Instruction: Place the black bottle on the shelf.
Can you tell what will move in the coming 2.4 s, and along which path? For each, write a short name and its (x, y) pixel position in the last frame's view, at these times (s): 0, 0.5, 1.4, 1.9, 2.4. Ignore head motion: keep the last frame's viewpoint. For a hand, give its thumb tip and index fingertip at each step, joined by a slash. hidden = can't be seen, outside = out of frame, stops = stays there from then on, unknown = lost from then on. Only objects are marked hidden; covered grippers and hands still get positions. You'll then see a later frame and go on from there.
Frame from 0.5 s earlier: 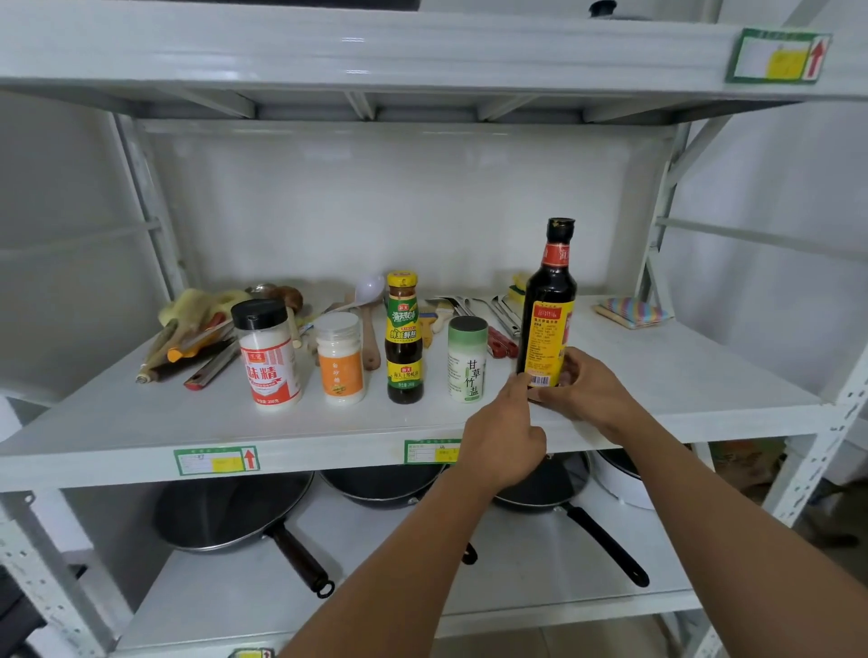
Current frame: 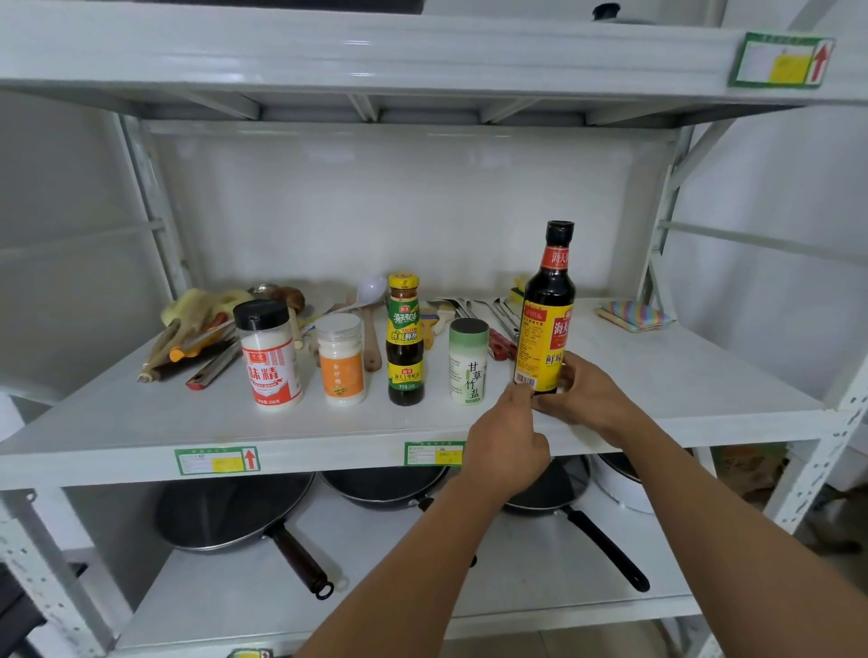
left hand: (532, 429)/(533, 390) (527, 414)/(529, 415) (530, 419)/(531, 420) (526, 420)/(528, 420) (510, 450)/(514, 459)
right hand: (525, 404)/(535, 362) (522, 403)/(533, 360) (516, 397)/(538, 360) (516, 398)/(536, 361) (549, 434)/(562, 387)

